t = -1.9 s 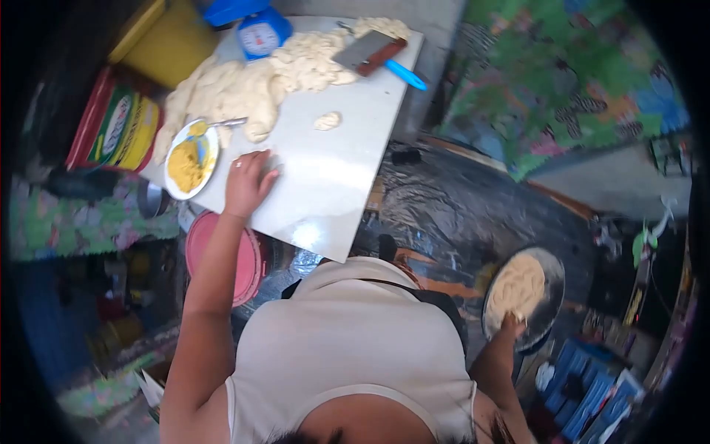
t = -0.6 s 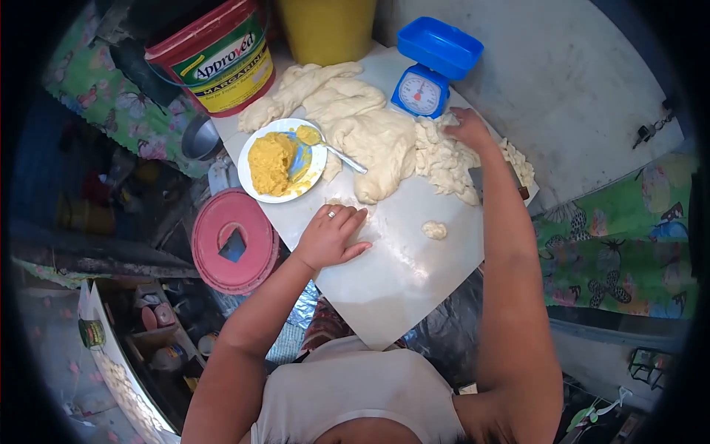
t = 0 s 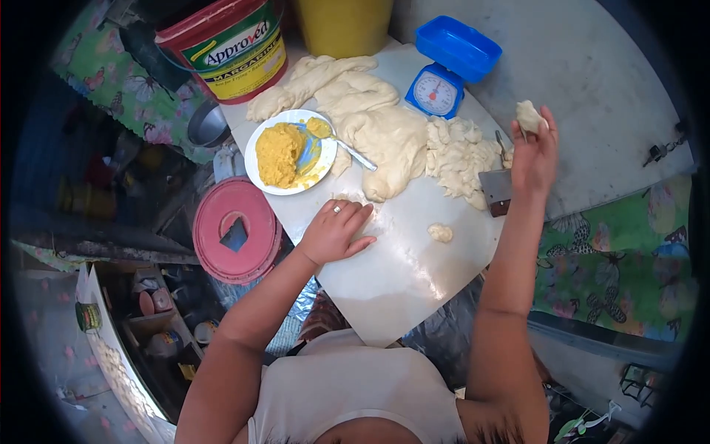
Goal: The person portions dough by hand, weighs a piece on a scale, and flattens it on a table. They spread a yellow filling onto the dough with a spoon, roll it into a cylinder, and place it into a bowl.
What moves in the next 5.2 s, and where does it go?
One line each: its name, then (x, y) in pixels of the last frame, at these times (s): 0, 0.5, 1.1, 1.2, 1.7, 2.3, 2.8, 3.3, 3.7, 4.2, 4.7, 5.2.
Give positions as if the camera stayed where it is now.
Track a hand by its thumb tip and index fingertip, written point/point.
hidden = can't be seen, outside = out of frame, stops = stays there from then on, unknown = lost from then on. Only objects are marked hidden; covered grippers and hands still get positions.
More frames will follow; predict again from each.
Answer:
pale dough piece: (529, 117) (370, 259) (372, 251) (374, 258) (370, 261) (373, 263) (369, 255) (370, 255) (369, 261) stops
left hand: (371, 239)/(369, 207) (347, 250)/(356, 229) (369, 276)/(366, 239) (375, 288)/(373, 247) (372, 310)/(368, 262) (376, 261)/(379, 227) (382, 293)/(378, 249) (372, 310)/(362, 264) (371, 323)/(366, 277) (368, 299)/(356, 251) (374, 272)/(363, 234) (377, 256)/(361, 218)
right hand: (542, 123)/(536, 111) (382, 281)/(384, 249) (361, 297)/(365, 264) (363, 309)/(366, 275) (372, 285)/(381, 246) (356, 301)/(365, 261) (383, 261)/(386, 229) (373, 292)/(382, 253) (374, 316)/(379, 278) (364, 317)/(365, 279) (372, 263)/(378, 232) (371, 247)/(373, 217)

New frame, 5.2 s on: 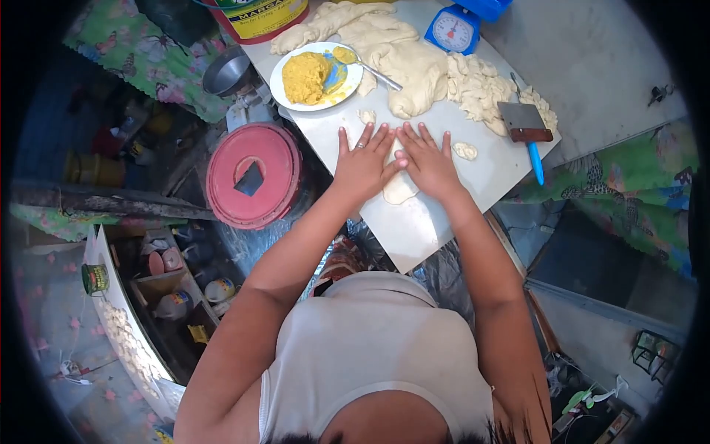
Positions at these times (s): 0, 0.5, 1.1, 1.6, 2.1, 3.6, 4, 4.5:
metal spoon: (367, 68) (367, 68) (367, 68) (367, 68) (356, 66) (356, 66) (337, 105) (415, 148)
left hand: (405, 166)/(388, 132) (399, 236)/(395, 186) (406, 209)/(394, 163) (372, 185)/(362, 143) (282, 124)/(278, 102) unknown
right hand: (399, 159)/(400, 133) (402, 229)/(408, 190) (403, 195)/(409, 157) (395, 117)/(396, 98) (380, 78)/(379, 75) (380, 82)/(375, 74) (346, 114)/(350, 111) (428, 169)/(425, 159)

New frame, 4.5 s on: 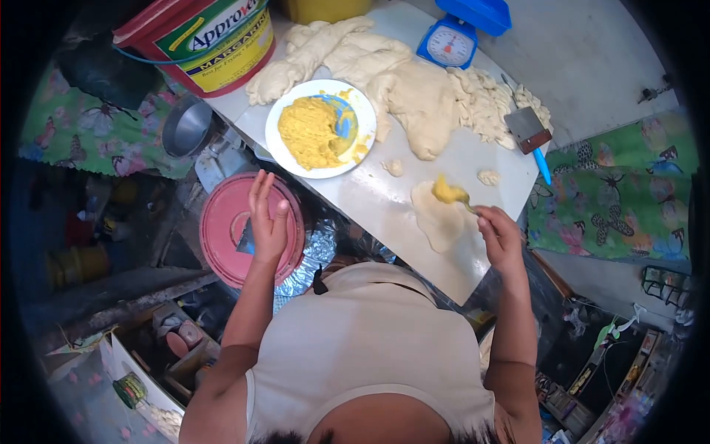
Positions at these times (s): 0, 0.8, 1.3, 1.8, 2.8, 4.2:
metal spoon: (465, 204) (474, 219) (481, 209) (466, 200) (404, 154) (473, 208)
left hand: (284, 200)/(271, 175) (339, 264)/(316, 239) (333, 287)/(310, 266) (330, 272)/(307, 251) (307, 254)/(285, 234) (318, 266)/(296, 245)
right hand: (477, 220)/(471, 209) (499, 227)/(496, 222) (498, 214)/(496, 211) (484, 200)/(484, 199) (436, 159)/(428, 154) (493, 206)/(494, 204)

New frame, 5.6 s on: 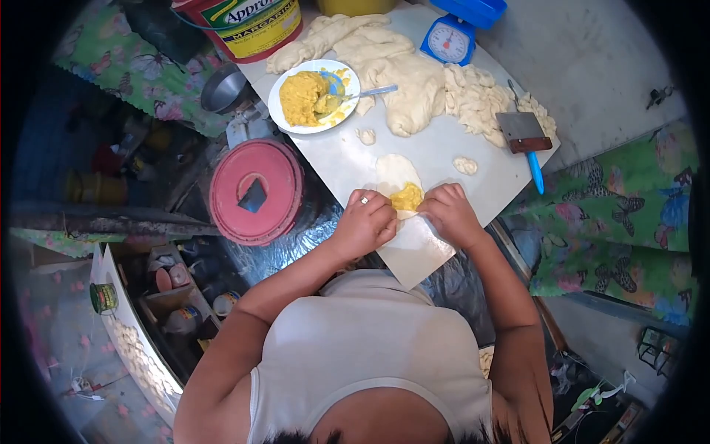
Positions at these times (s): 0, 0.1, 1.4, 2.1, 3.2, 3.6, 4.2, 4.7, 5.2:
pale dough piece: (401, 189) (401, 189) (400, 184) (400, 181) (399, 171) (398, 166) (391, 171) (398, 168) (399, 169)
left hand: (391, 224)/(392, 216) (389, 226)/(392, 217) (378, 188)/(375, 186) (380, 196)/(374, 187) (377, 180)/(375, 171) (377, 172)/(375, 160) (374, 182)/(376, 170) (369, 179)/(385, 163) (372, 182)/(388, 165)
right hand: (427, 216)/(421, 211) (427, 214)/(425, 210) (425, 188)/(425, 185) (430, 188)/(431, 183) (419, 171)/(416, 160) (409, 173)/(403, 152) (411, 181)/(405, 168) (399, 177)/(394, 153) (405, 181)/(402, 151)

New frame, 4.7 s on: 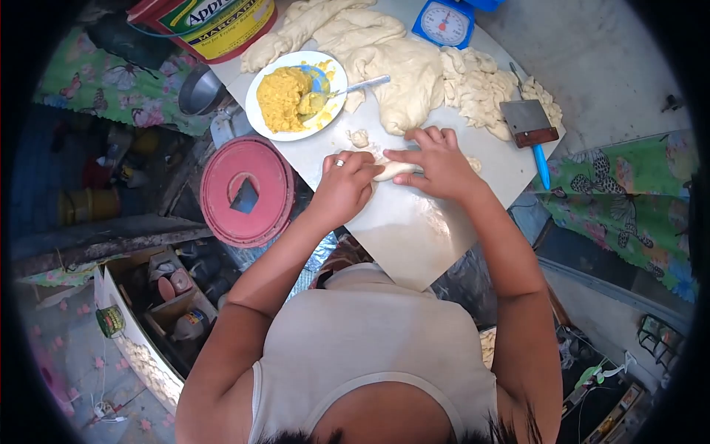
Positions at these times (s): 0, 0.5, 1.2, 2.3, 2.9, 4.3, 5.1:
pale dough piece: (395, 170) (396, 172) (385, 157) (390, 197) (406, 181) (449, 363) hidden
left hand: (364, 186)/(381, 168) (368, 190)/(384, 170) (377, 171)/(374, 156) (376, 216)/(380, 188) (380, 202)/(385, 165) (437, 276)/(452, 260) (444, 272)/(454, 249)
right hand: (397, 185)/(390, 156) (404, 188)/(399, 154) (402, 167)/(396, 152) (400, 221)/(392, 189) (414, 190)/(417, 157) (459, 365)/(459, 359) (485, 169)/(488, 149)

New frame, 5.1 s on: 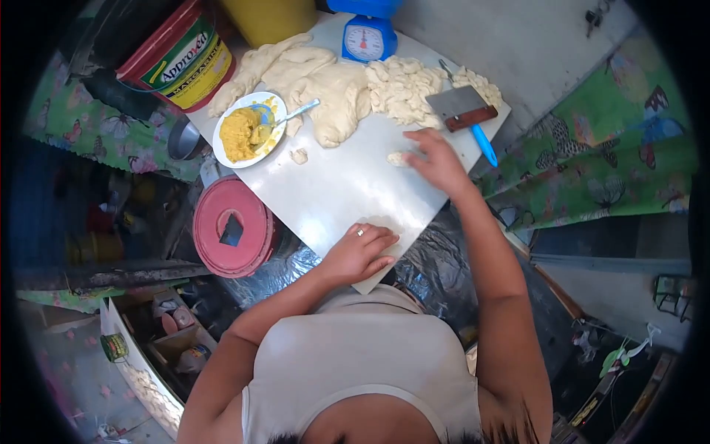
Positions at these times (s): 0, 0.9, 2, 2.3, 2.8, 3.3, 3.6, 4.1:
pale dough piece: hidden (379, 70) (408, 74) (348, 186) (321, 183) (321, 205) (346, 200) outside
left hand: (390, 263)/(395, 239) (387, 251)/(389, 231) (380, 247)/(382, 228) (327, 234)/(324, 218) (315, 189)/(314, 170) (311, 201)/(322, 189) (322, 209)/(320, 176) (320, 214)/(321, 197)
right hand: (413, 157)/(413, 139) (382, 75)/(372, 64) (392, 90)/(378, 55) (370, 206)/(362, 172) (317, 178)/(317, 162) (318, 203)/(322, 185) (351, 207)/(352, 184) outside

